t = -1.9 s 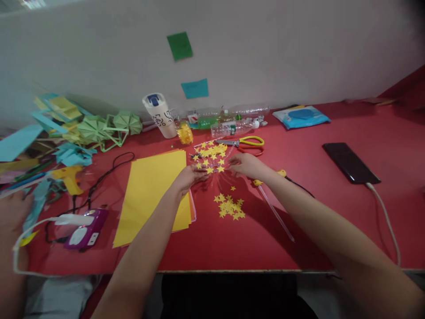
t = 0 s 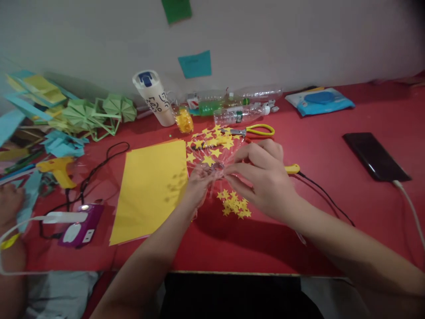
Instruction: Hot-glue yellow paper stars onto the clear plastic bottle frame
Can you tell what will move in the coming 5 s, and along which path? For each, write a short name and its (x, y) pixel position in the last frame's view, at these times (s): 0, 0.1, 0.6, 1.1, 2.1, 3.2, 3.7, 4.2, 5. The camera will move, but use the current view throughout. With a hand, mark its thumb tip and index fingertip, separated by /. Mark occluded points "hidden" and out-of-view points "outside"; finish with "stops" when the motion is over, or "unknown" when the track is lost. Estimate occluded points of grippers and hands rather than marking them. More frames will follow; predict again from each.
left hand: (225, 174)/(212, 170) (226, 176)/(211, 172) (229, 174)/(215, 171) (230, 176)/(217, 172) (229, 176)/(215, 173) (224, 173)/(217, 166) (227, 176)/(220, 164) (232, 179)/(218, 170) (230, 176)/(224, 166)
right hand: (227, 170)/(225, 174) (228, 169)/(227, 177) (228, 171)/(226, 172) (237, 172)/(229, 166) (231, 170)/(222, 168) (254, 163)/(239, 168) (230, 176)/(224, 180) (240, 170)/(232, 175) (238, 168)/(230, 167)

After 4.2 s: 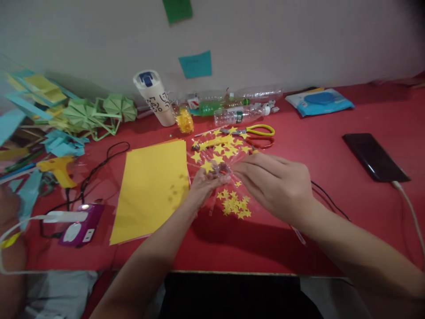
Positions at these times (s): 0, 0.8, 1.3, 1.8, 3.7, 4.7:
clear plastic bottle frame with yellow stars: (220, 167) (218, 166) (217, 166) (219, 167) (211, 160) (217, 165)
left hand: (232, 180)/(219, 170) (231, 176)/(224, 167) (232, 178)/(223, 167) (230, 177)/(221, 168) (221, 169)/(213, 158) (230, 175)/(220, 169)
right hand: (240, 170)/(233, 175) (238, 168)/(231, 167) (239, 168)/(225, 165) (238, 169)/(233, 178) (255, 158)/(245, 159) (239, 176)/(232, 181)

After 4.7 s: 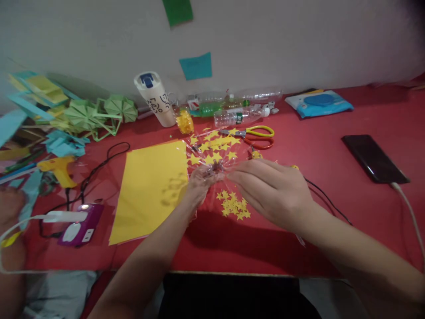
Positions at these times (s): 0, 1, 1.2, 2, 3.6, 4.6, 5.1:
yellow hot glue gun with long glue stick: (258, 157) (258, 157) (258, 157) (258, 157) (258, 157) (258, 157) (262, 169)
left hand: (229, 175)/(219, 169) (228, 176)/(219, 172) (230, 178)/(220, 173) (225, 176)/(219, 166) (220, 172)/(214, 162) (202, 177)/(204, 168) (181, 161)/(177, 169)
right hand: (238, 176)/(231, 181) (230, 176)/(220, 175) (231, 178)/(221, 181) (248, 174)/(233, 181) (238, 155)/(235, 140) (272, 158)/(269, 151) (273, 172)/(266, 164)

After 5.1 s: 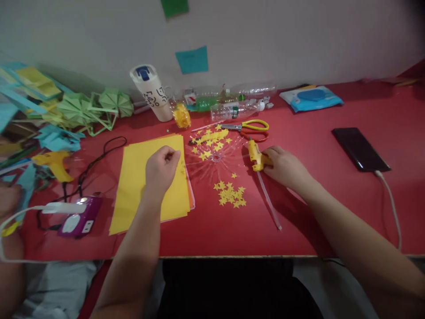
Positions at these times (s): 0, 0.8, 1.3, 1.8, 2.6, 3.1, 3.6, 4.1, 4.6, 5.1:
yellow hot glue gun with long glue stick: (256, 156) (282, 146) (268, 149) (251, 177) (251, 171) (251, 166) (249, 175) (248, 176) stops
left hand: (178, 152)/(175, 161) (237, 199)/(236, 199) (235, 195)/(238, 195) (243, 186)/(232, 188) (215, 167)/(214, 171) stops
right hand: (268, 164)/(261, 157) (256, 161)/(257, 157) (253, 167)/(252, 166) (237, 191)/(247, 193) unknown

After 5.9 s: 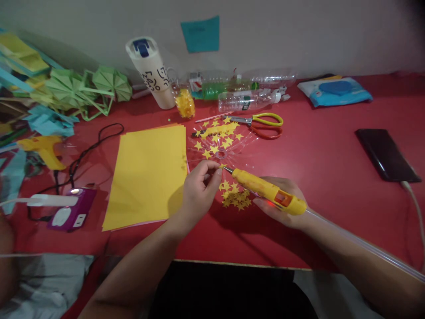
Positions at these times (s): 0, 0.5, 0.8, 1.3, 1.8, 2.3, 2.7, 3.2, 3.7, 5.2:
yellow hot glue gun with long glue stick: (268, 191) (267, 191) (268, 191) (268, 190) (265, 189) (261, 187) (280, 156) (241, 153) (240, 155) (242, 158)
small yellow paper star: (223, 166) (223, 167) (223, 167) (222, 166) (231, 174) (238, 185) (247, 164) (225, 162) stops
left hand: (220, 170)/(221, 172) (220, 171)/(220, 172) (220, 171)/(221, 172) (219, 171)/(221, 174) (231, 177)/(228, 179) (237, 186)/(234, 192) (219, 171)/(222, 166) (220, 170)/(224, 161) (220, 168)/(221, 163) (222, 167)/(225, 166)

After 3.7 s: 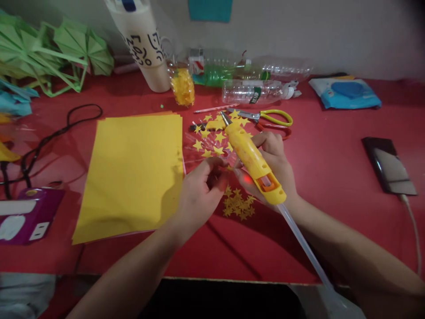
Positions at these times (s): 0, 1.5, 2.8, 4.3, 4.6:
yellow hot glue gun with long glue stick: (254, 161) (256, 165) (254, 167) (278, 150) (300, 141)
left hand: (225, 174)/(226, 167) (229, 173)/(232, 172) (230, 173)/(234, 176) (220, 171)/(226, 157) (219, 172)/(226, 158)
right hand: (231, 166)/(238, 171) (232, 169)/(241, 173) (232, 171)/(241, 174) (252, 160)/(257, 164) (267, 153)/(267, 156)

